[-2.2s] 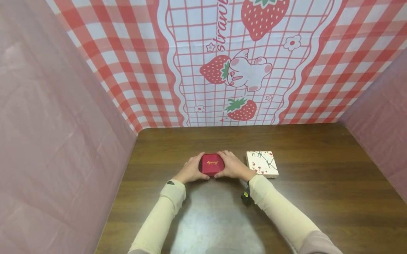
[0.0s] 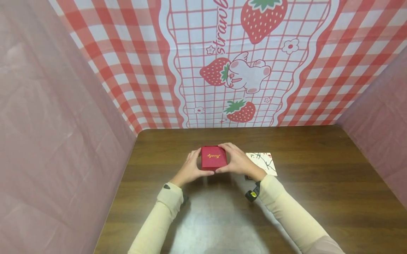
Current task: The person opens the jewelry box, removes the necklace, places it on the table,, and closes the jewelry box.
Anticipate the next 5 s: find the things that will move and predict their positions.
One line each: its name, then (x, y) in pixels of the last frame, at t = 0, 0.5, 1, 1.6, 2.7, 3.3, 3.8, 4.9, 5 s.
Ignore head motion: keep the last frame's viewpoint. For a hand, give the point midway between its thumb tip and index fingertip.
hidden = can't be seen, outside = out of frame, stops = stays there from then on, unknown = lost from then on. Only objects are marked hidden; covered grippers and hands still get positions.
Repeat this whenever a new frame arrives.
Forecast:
red jewelry box lid with gold lettering: (214, 156) (215, 156) (215, 156) (216, 156) (219, 150) (223, 152) (224, 154) (231, 166) (232, 166)
red jewelry box base with black lining: (214, 169) (214, 169) (214, 168) (214, 168) (210, 163) (208, 160) (206, 158) stops
right hand: (220, 158) (221, 158) (221, 158) (221, 158) (225, 153) (228, 155) (229, 156) (236, 169) (237, 169)

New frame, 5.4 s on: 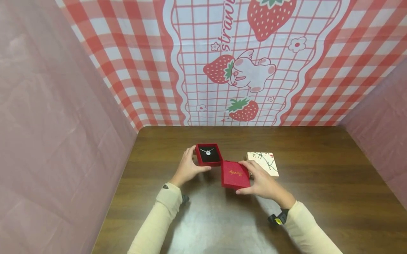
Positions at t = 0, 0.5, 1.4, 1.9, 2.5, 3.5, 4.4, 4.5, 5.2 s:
red jewelry box lid with gold lettering: (235, 174) (233, 188) (232, 198) (233, 201) stops
right hand: (240, 176) (238, 189) (238, 199) (239, 201) (237, 200) (239, 180) (233, 165) (233, 164) (228, 157)

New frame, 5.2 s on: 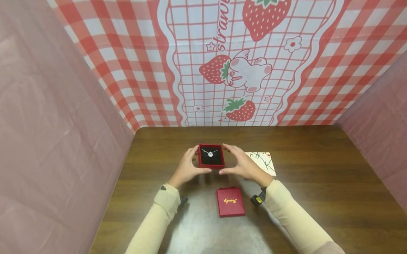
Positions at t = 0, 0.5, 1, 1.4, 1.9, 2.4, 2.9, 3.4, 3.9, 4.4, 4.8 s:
red jewelry box base with black lining: (211, 157) (211, 156) (212, 156) (212, 157) (212, 158) (212, 158) (210, 158) (209, 161) (209, 163) stops
silver pendant necklace: (211, 154) (211, 154) (211, 153) (211, 155) (212, 155) (211, 155) (210, 156) (208, 159) (208, 161) stops
left hand: (209, 156) (210, 157) (209, 156) (210, 157) (210, 156) (209, 157) (208, 157) (207, 159) (207, 162) stops
right hand: (225, 157) (224, 156) (223, 155) (223, 156) (223, 156) (223, 156) (222, 156) (220, 158) (220, 161) (219, 163) (218, 165)

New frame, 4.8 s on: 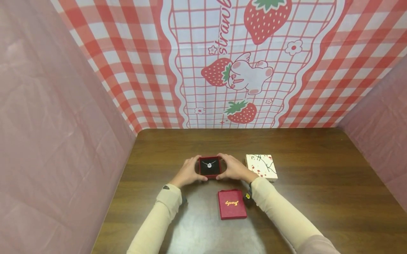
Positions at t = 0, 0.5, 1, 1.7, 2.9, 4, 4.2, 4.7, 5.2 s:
right hand: (220, 167) (219, 168) (220, 169) (219, 167) (214, 163) (213, 167) (213, 168) (213, 169) (209, 165)

